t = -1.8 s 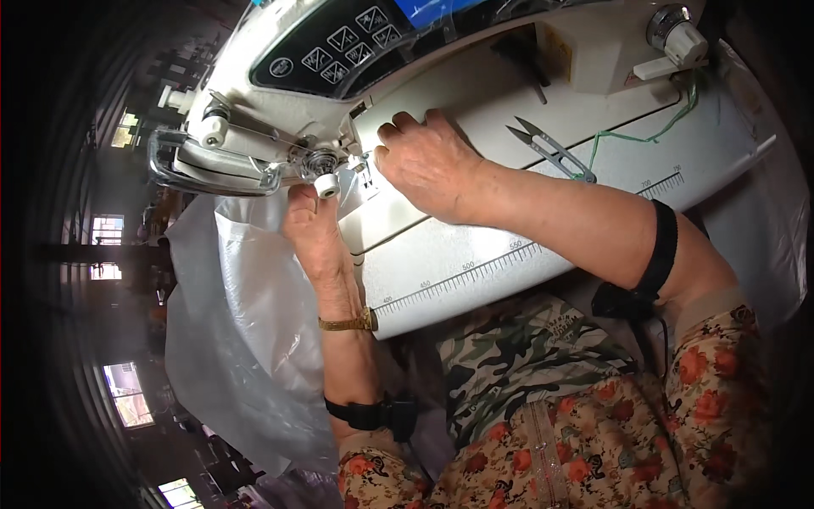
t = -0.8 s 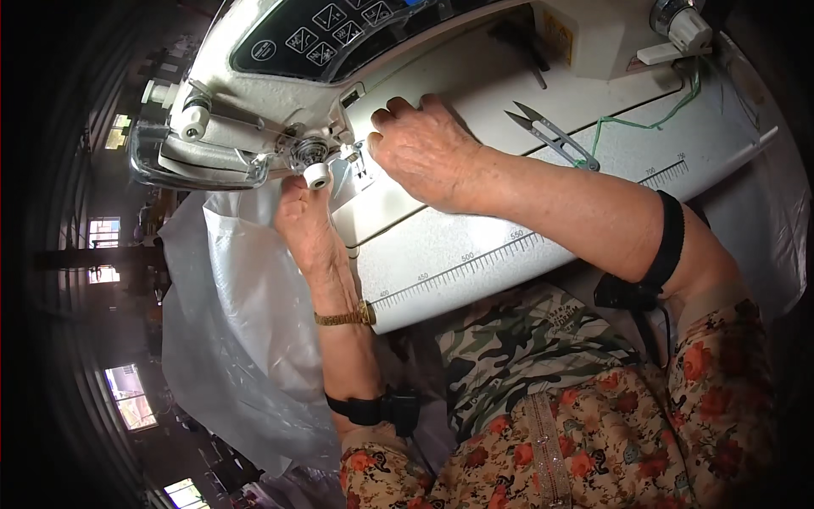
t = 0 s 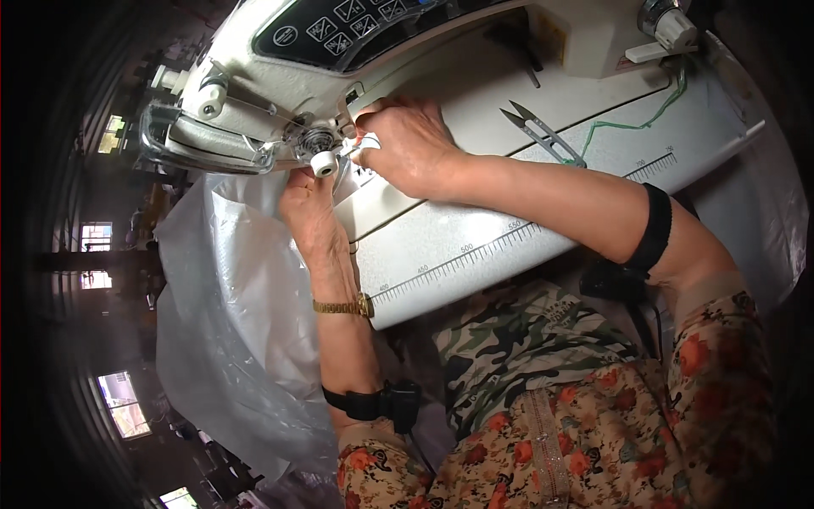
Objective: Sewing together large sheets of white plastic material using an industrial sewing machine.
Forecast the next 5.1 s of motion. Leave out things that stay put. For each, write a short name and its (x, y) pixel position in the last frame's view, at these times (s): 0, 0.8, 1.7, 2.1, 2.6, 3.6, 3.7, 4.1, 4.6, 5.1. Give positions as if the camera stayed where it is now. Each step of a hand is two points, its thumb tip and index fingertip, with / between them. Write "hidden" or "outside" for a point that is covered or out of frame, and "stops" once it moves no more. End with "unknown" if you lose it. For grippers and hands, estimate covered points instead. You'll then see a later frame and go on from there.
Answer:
thin white sewing thread: hidden (321, 170) (339, 176) (330, 183) (324, 182) (312, 188) stops
left hand: (331, 158)/(321, 151) (329, 173)/(328, 179) (353, 173)/(354, 172) (335, 173)/(335, 174) (340, 163)/(339, 166) stops
right hand: (363, 161)/(366, 144) (371, 164)/(373, 152) (369, 166)/(372, 158) (385, 160)/(378, 152) (379, 159)/(381, 153) (389, 155)/(379, 148) (388, 157)/(378, 150) (377, 157)/(381, 150) (389, 156)/(379, 149) (377, 154)/(381, 149)

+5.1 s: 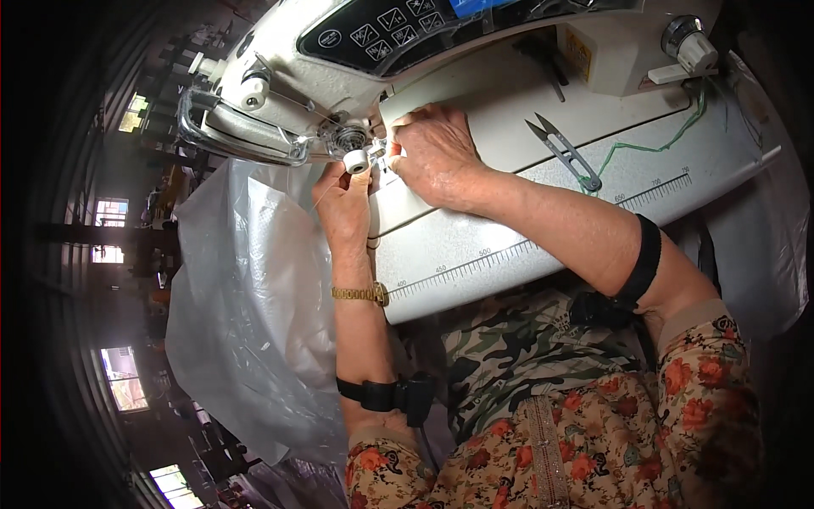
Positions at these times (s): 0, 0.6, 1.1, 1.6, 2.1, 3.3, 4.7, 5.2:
thin white sewing thread: (336, 183) (336, 184) (335, 185) (344, 179) (351, 168) (342, 161) (363, 156) (368, 150)
left hand: (366, 165)/(365, 162) (365, 164)/(364, 164) (368, 161)/(366, 157) (375, 158)/(371, 153) (362, 163)/(358, 166) (332, 162)/(328, 169) (356, 159)/(352, 162) (360, 153)/(356, 157)
right hand: (403, 156)/(406, 151) (411, 161)/(408, 153) (412, 158)/(404, 151) (394, 155)/(398, 143) (397, 174)/(406, 163) (372, 184)/(381, 181) (374, 163)/(380, 164) (375, 153)/(381, 161)

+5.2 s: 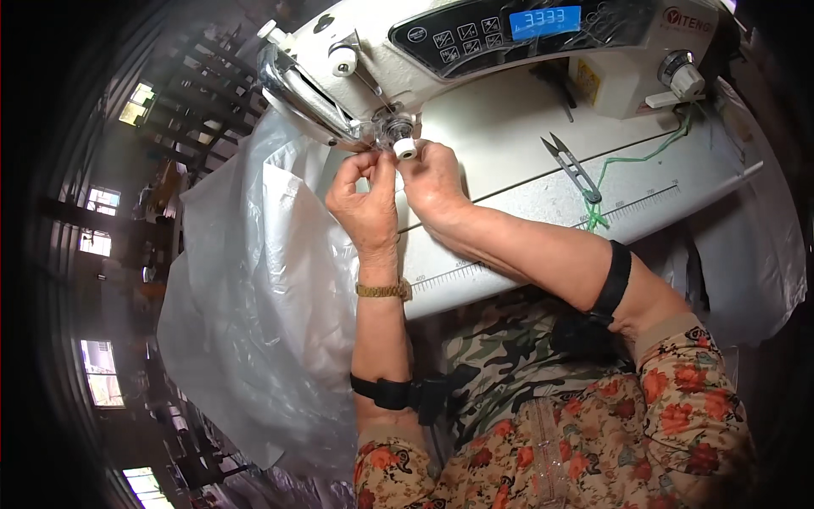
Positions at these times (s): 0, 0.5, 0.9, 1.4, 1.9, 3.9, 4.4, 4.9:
large white plastic sheet: (265, 293) (265, 293) (265, 293) (265, 293) (265, 293) (292, 360) (283, 303) (281, 363)
left hand: (386, 153)/(381, 156) (380, 156)/(375, 160) (381, 156)/(374, 162) (375, 157)/(370, 162) (380, 156)/(375, 161) (361, 429)/(343, 446) (349, 477)/(351, 500) (334, 494)/(330, 487)
right hand: (397, 156)/(400, 164) (395, 155)/(398, 164) (389, 159)/(390, 162) (387, 163)/(390, 169) (404, 157)/(405, 159) (346, 282)/(335, 268) (213, 14)/(223, 16) (324, 159)/(307, 130)

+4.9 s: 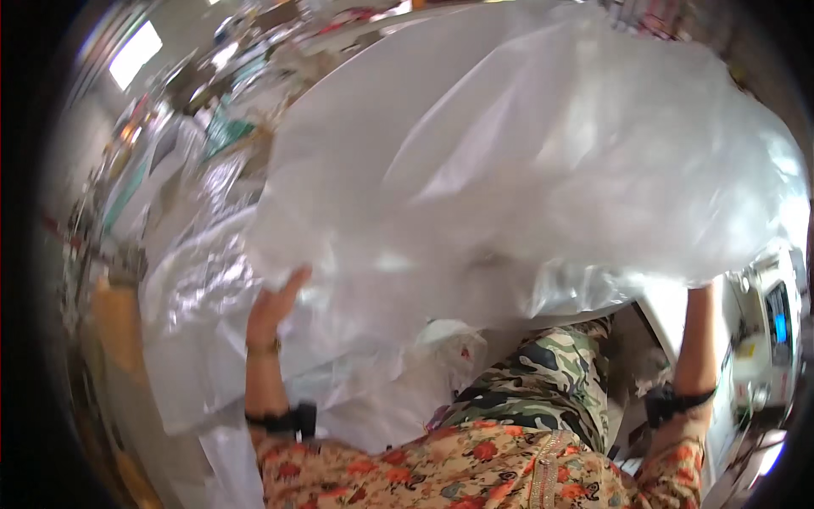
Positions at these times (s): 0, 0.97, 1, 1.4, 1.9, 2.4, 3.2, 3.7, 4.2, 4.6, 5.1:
large white plastic sheet: (509, 178) (365, 170) (348, 174) (379, 173) (452, 261) (530, 271) (554, 270) (570, 295) (573, 299) (576, 293) (562, 282)
left hand: (304, 273)/(301, 261) outside unknown
right hand: (699, 210)/(707, 191) (622, 200)/(601, 203) (628, 215)/(605, 218) (483, 354)/(483, 342) (689, 253)/(692, 240) (693, 237)/(710, 204) (675, 426)/(678, 406) (680, 402)/(689, 378) (693, 282)/(685, 290) (677, 346)/(664, 358) (692, 334)/(667, 325)

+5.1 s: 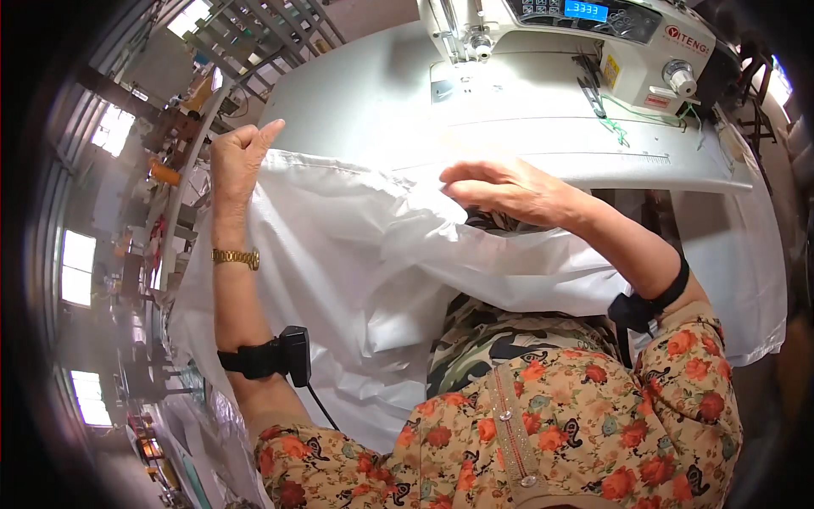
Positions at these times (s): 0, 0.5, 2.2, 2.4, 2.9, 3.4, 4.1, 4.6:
large white plastic sheet: (362, 267) (363, 269) (373, 283) (382, 281) (378, 291) (384, 292) (392, 297) (397, 297)
left hand: (279, 122)/(246, 159) (273, 116)/(241, 153) (258, 161)/(232, 187) (245, 161)/(225, 189) (220, 172)/(204, 198) (193, 201)/(183, 226) (200, 206)/(191, 230) (190, 229)/(183, 233)
right hand: (450, 188)/(451, 197) (463, 232)/(477, 242) (508, 261)/(517, 268) (507, 254)/(515, 259) (538, 258)/(550, 254) (590, 251)/(599, 251) (617, 251)/(639, 261) (614, 252)/(632, 264)

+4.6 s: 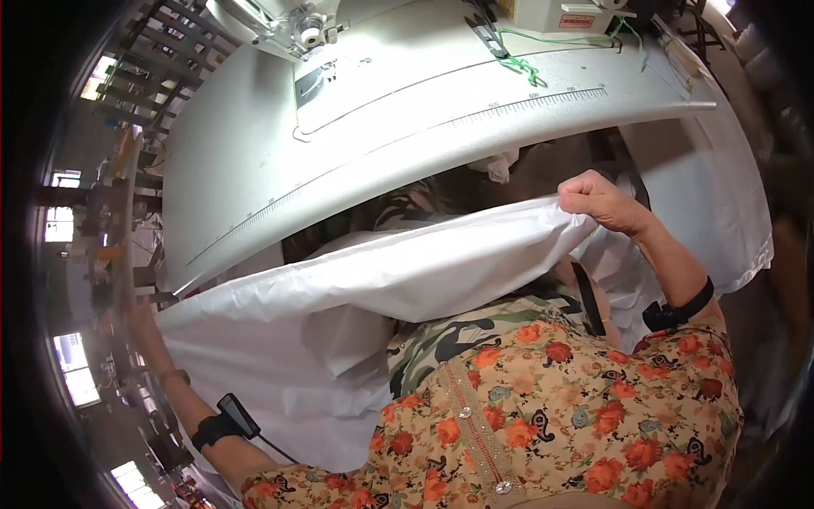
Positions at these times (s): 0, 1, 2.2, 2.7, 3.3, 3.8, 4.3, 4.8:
large white plastic sheet: (337, 312) (353, 318) (262, 342) (270, 300) (282, 258) (286, 252) (286, 283) (271, 293)
small bundle of labels with rubber band: (682, 56) (682, 56) (682, 56) (682, 56) (682, 56) (676, 65) (706, 63) (459, 110)
left hand: (146, 299)/(142, 306) (166, 310)/(161, 308) (418, 248)/(409, 241) (391, 183)/(387, 187) (416, 106)/(397, 115) (424, 107)/(406, 118) (430, 99)/(410, 117) (442, 120)/(443, 100)
right hand: (557, 206)/(581, 215) (537, 222)/(565, 240) (469, 240)/(428, 203) (500, 313)/(485, 297) (598, 73)/(599, 77) (674, 69)/(683, 60) (716, 69)/(727, 72) (478, 117)/(478, 96)

